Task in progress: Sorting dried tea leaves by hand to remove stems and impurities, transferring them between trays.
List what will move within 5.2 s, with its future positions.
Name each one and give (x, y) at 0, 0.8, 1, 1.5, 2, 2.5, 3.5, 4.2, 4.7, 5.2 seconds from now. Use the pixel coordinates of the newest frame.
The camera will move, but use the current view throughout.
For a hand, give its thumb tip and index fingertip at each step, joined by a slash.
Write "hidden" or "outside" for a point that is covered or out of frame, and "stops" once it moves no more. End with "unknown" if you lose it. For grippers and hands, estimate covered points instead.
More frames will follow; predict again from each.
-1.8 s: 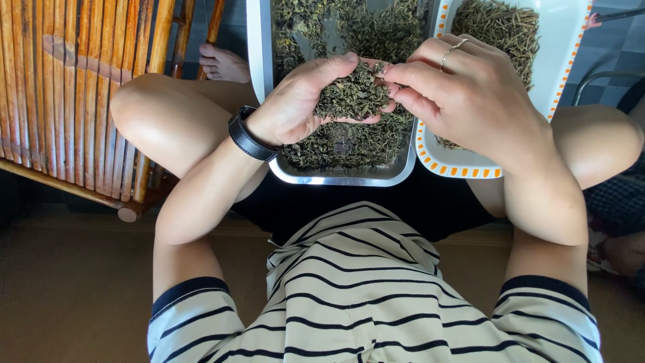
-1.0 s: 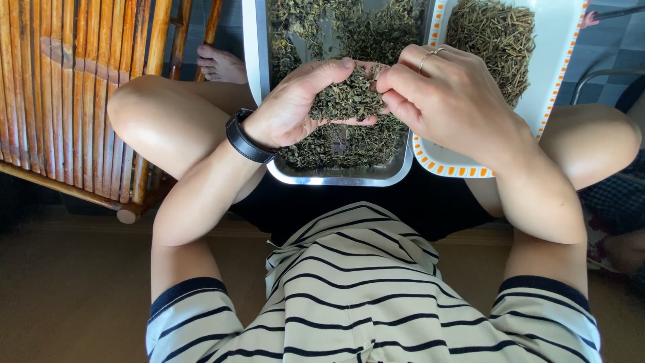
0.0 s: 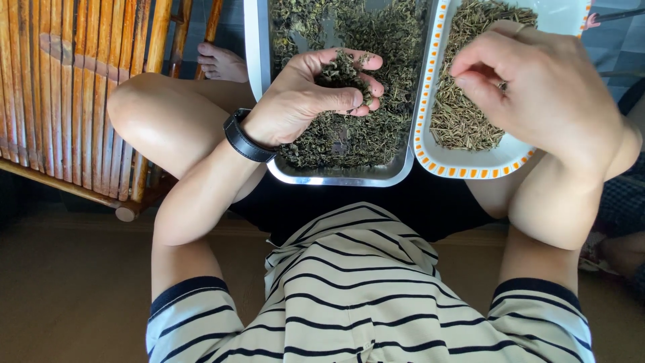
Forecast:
handful of dried tea leaves: (343, 76) (348, 72) (348, 70) (349, 75) (349, 74) (351, 89) hidden hidden hidden hidden
handful of dried tea leaves: hidden hidden hidden hidden hidden hidden hidden hidden (368, 74) (359, 93)
left hand: (364, 98)/(379, 64) (373, 96)/(383, 60) (373, 96)/(382, 61) (375, 100)/(384, 69) (371, 79)/(386, 74) (352, 46)/(389, 43) (372, 138)/(387, 40) (385, 95)/(394, 67) (387, 85)/(389, 90) (372, 58)/(393, 72)
right hand: (468, 71)/(462, 71) (378, 82)/(379, 93) (379, 77)/(385, 96) (379, 79)/(387, 87) (392, 73)/(398, 83) (441, 75)/(431, 81) (484, 71)/(485, 68) (465, 73)/(466, 57) (402, 74)/(405, 66) (387, 85)/(380, 67)

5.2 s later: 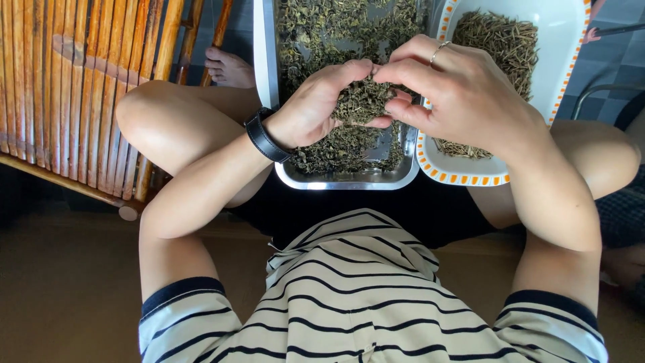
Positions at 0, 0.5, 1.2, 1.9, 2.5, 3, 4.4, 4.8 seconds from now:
left hand: (375, 68)/(395, 81) (365, 58)/(389, 62) (361, 59)/(388, 60) (357, 56)/(383, 47) (359, 53)/(392, 50) (364, 59)/(390, 55) (356, 80)/(405, 50) (359, 83)/(409, 49)
right hand: (389, 93)/(382, 77) (378, 109)/(376, 80) (399, 73)/(397, 79) (376, 98)/(379, 87) (370, 102)/(376, 99) (396, 88)/(397, 100) (368, 107)/(377, 100) (369, 96)/(377, 105)

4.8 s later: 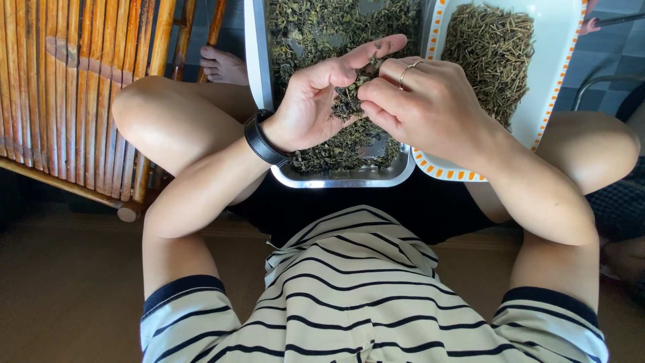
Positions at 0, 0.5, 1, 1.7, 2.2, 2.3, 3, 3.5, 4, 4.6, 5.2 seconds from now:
handful of dried tea leaves: (351, 96) (354, 96) (358, 82) (358, 83) (352, 95) (352, 95) (352, 86) hidden hidden hidden hidden
left hand: (352, 76)/(403, 41) (355, 76)/(401, 45) (353, 49)/(399, 31) (352, 46)/(400, 30) (348, 55)/(403, 38) (347, 53)/(403, 36) (345, 42)/(398, 36) (335, 52)/(394, 17) (340, 176)/(372, 49) (352, 62)/(372, 37) (306, 158)/(348, 50)
right hand: (363, 89)/(371, 98) (377, 83)/(386, 93) (501, 59)/(504, 63) (494, 49)/(484, 56) (369, 99)/(375, 97) (370, 96)/(374, 95) (382, 79)/(386, 93) (468, 66)/(465, 79) (487, 90)/(490, 74) (475, 85)/(473, 60) (475, 88)/(470, 59)

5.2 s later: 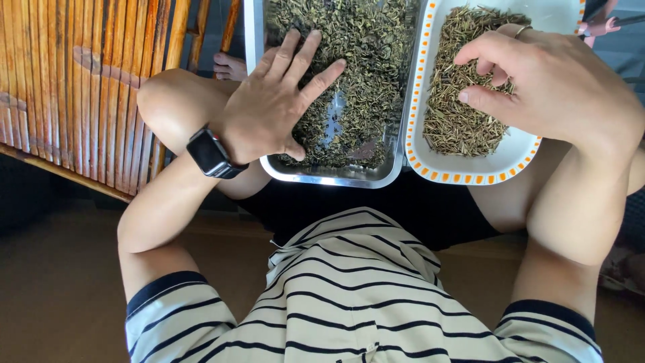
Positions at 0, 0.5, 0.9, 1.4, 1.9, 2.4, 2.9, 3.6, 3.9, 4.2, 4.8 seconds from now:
left hand: (305, 161)/(342, 57) (326, 114)/(347, 99) (334, 64)/(354, 44) (304, 111)/(302, 45) (343, 141)/(358, 105) (357, 159)/(356, 151) (352, 161)/(347, 159) (349, 155)/(331, 108) (374, 172)/(366, 99) (361, 158)/(365, 142) (328, 112)/(339, 104)
right hand: (468, 94)/(464, 64) (457, 91)/(451, 61) (440, 82)/(434, 72) (403, 79)/(407, 90) (375, 117)/(378, 113) (362, 156)/(366, 154) (358, 155)/(358, 161) (427, 149)/(427, 148) (472, 118)/(489, 121) (460, 125)/(473, 122) (412, 120)/(416, 118)

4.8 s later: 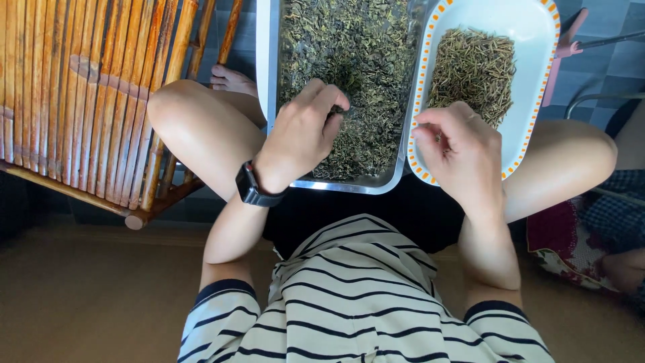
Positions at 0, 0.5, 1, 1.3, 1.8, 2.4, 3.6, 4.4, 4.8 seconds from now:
handful of dried tea leaves: hidden hidden hidden (341, 73) (360, 90) (360, 95) hidden hidden hidden
left hand: (336, 115)/(347, 108) (329, 35)/(354, 8) (344, 81)/(361, 58) (354, 87)/(371, 76) (347, 102)/(385, 65) (357, 79)/(388, 66) (378, 110)/(398, 40) (382, 93)/(379, 97) (351, 35)/(390, 59)
right hand: (415, 122)/(419, 120) (358, 118)/(363, 105) (390, 89)/(387, 73) (389, 83)/(383, 66) (394, 82)/(385, 69) (382, 89)/(384, 78) (413, 57)/(407, 54) (412, 60)/(407, 57) (407, 67)/(397, 70)

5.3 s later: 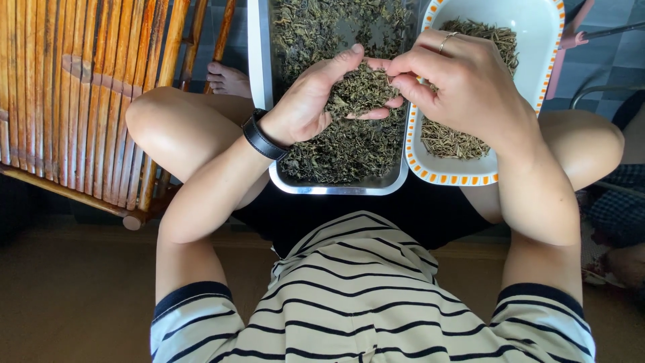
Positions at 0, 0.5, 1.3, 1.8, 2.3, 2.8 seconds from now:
left hand: (360, 48)/(392, 66) (364, 54)/(388, 68) (366, 57)/(391, 70) (360, 62)/(397, 55) (328, 64)/(362, 29) (329, 142)/(359, 75)
right hand: (398, 64)/(394, 71) (392, 73)/(383, 80) (392, 74)/(403, 77) (396, 79)/(398, 83) (465, 66)/(459, 72) (483, 81)/(466, 77)

